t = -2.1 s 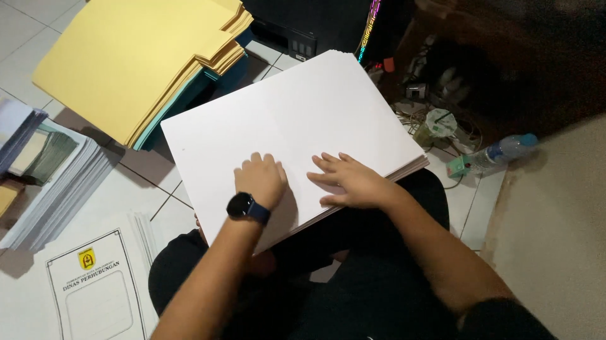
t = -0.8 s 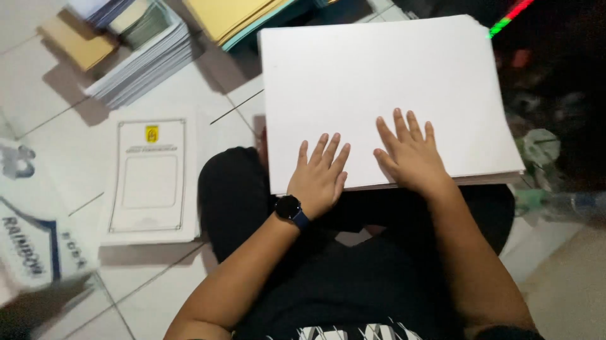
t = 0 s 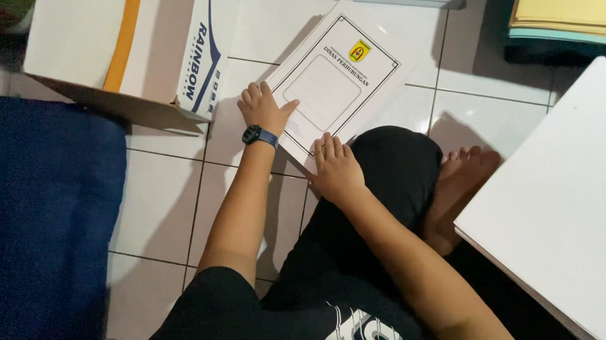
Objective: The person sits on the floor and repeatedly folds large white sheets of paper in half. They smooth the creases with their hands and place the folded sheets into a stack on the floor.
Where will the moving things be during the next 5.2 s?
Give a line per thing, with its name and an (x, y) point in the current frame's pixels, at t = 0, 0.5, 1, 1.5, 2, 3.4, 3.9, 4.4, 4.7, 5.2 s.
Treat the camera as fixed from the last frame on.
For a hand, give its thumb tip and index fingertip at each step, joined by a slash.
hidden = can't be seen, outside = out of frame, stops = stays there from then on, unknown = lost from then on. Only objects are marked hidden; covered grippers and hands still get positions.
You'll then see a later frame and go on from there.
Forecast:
white printed folder with yellow logo: (327, 87) (333, 85) (456, 71) outside (529, 103) hidden outside outside outside outside
white printed folder with yellow logo: hidden hidden hidden hidden hidden (347, 80) (350, 100) stops
left hand: (298, 101)/(263, 85) (277, 89)/(265, 72) (357, 117)/(341, 135) outside (411, 114)/(404, 108) (362, 84)/(364, 73) outside outside outside outside
right hand: (308, 180)/(317, 143) (310, 172)/(321, 143) (508, 218)/(560, 192) outside (572, 223)/(579, 227) unknown

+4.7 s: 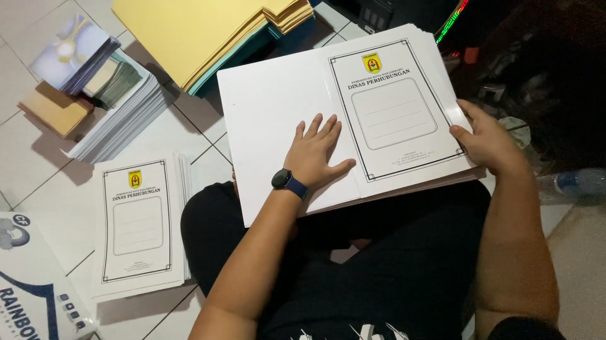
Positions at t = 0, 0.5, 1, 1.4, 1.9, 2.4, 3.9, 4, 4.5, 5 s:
white printed folder with yellow logo: (392, 108) (393, 110) (393, 103) (334, 131) (333, 129) (346, 132) (338, 137) (341, 135) (345, 126) (347, 122)
left hand: (354, 163)/(340, 122) (358, 162)/(341, 125) (349, 154)/(341, 126) (334, 142)/(330, 121) (238, 159)/(233, 154) (244, 166)/(228, 152) (312, 178)/(302, 153) (315, 177)/(305, 152) (349, 104)/(333, 83) (335, 67)/(321, 51)
right hand: (453, 129)/(457, 101) (453, 126)/(461, 108) (425, 119)/(399, 115) (335, 176)/(336, 149) (329, 192)/(331, 157) (329, 189)/(332, 156) (326, 118)/(338, 92) (346, 137)/(365, 111) (374, 145)/(392, 124) (376, 142)/(393, 122)

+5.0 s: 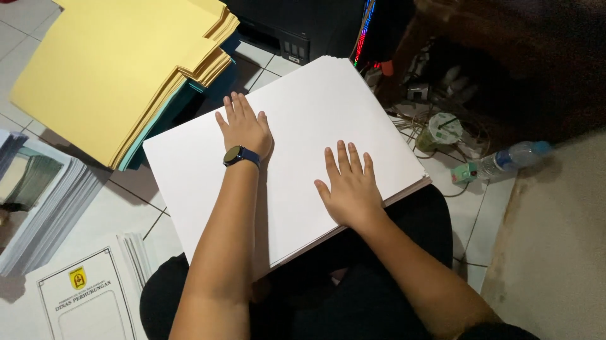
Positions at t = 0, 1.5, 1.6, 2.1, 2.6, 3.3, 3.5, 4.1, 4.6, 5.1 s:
white printed folder with yellow logo: (286, 162) (299, 157) (300, 155) (288, 152) (287, 169) (292, 153) (294, 152) (334, 130) stops
white printed folder with yellow logo: (87, 310) (87, 310) (87, 310) (87, 310) (87, 310) (87, 310) (87, 310) (87, 310) (104, 318) (105, 324)
left hand: (261, 111)/(243, 98) (260, 193)/(249, 168) (262, 193)/(251, 169) (288, 174)/(281, 149) (259, 104)/(246, 90) (288, 231)/(273, 204) (282, 230)/(266, 205) (160, 290)/(158, 271) outside outside
right hand: (316, 179)/(329, 153) (311, 97)/(333, 75) (330, 112)/(352, 92) (322, 181)/(344, 153) (323, 179)/(344, 151) (291, 215)/(295, 180) (268, 196)/(266, 167) (177, 295)/(180, 247) outside outside

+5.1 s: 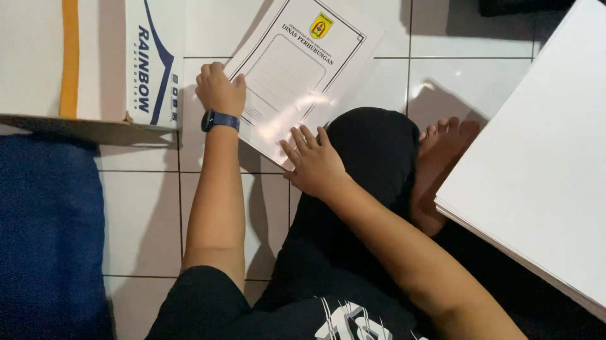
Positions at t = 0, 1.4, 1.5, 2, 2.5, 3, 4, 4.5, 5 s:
white printed folder with yellow logo: (289, 76) outside outside outside outside outside outside outside (592, 184)
left hand: (239, 75)/(223, 68) outside outside outside outside outside outside (597, 204)/outside outside
right hand: (281, 175)/(281, 141) outside outside outside outside outside outside outside (589, 243)/(605, 211)

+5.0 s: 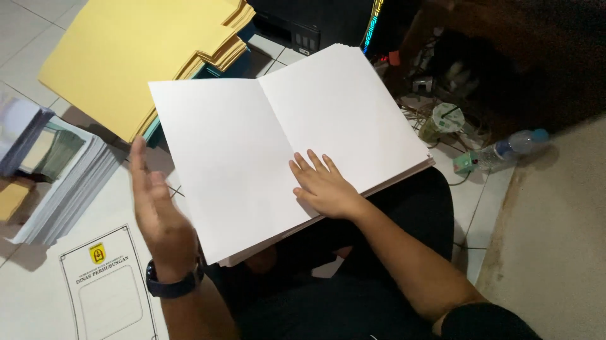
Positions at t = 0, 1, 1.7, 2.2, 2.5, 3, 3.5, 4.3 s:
white printed folder with yellow logo: (289, 151) (292, 147) (291, 149) (287, 149) (289, 145) (290, 142) (299, 139) (315, 134)
stack of large white sheets: (298, 156) (298, 156) (298, 156) (298, 156) (298, 156) (298, 156) (298, 156) (314, 138)
left hand: (150, 177)/(136, 136) (259, 159)/(253, 137) (261, 160)/(254, 139) (251, 162)/(242, 140) (252, 161)/(239, 138) (256, 157)/(244, 139) (301, 143)/(293, 123) (294, 71)/(284, 83)
right hand: (294, 190)/(290, 165) (271, 139)/(273, 114) (254, 121)/(260, 97) (266, 145)/(268, 120) (260, 134)/(263, 105) (263, 127)/(270, 102) (368, 136)/(400, 112) (373, 171)/(366, 156)

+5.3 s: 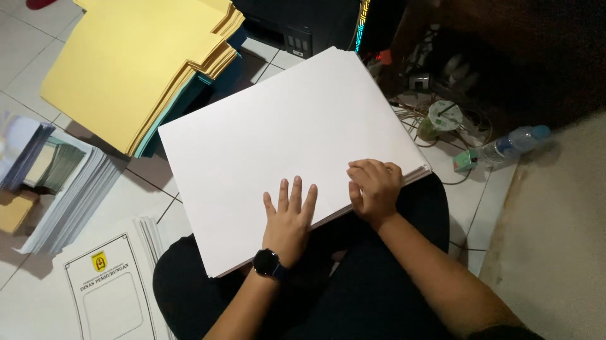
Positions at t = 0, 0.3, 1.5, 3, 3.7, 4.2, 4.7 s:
white printed folder with yellow logo: (292, 159) (286, 154) (290, 158) (286, 158) (323, 134) stops
left hand: (305, 220)/(315, 186) (304, 219)/(315, 186) (310, 206)/(295, 177) (291, 181)/(283, 156) (170, 275)/(171, 260) (109, 332)/outside outside
right hand: (348, 182)/(348, 174) (345, 177)/(344, 173) (309, 93)/(320, 66) (331, 148)/(352, 121) (202, 247)/(208, 206) outside/(156, 326) outside/(147, 334)

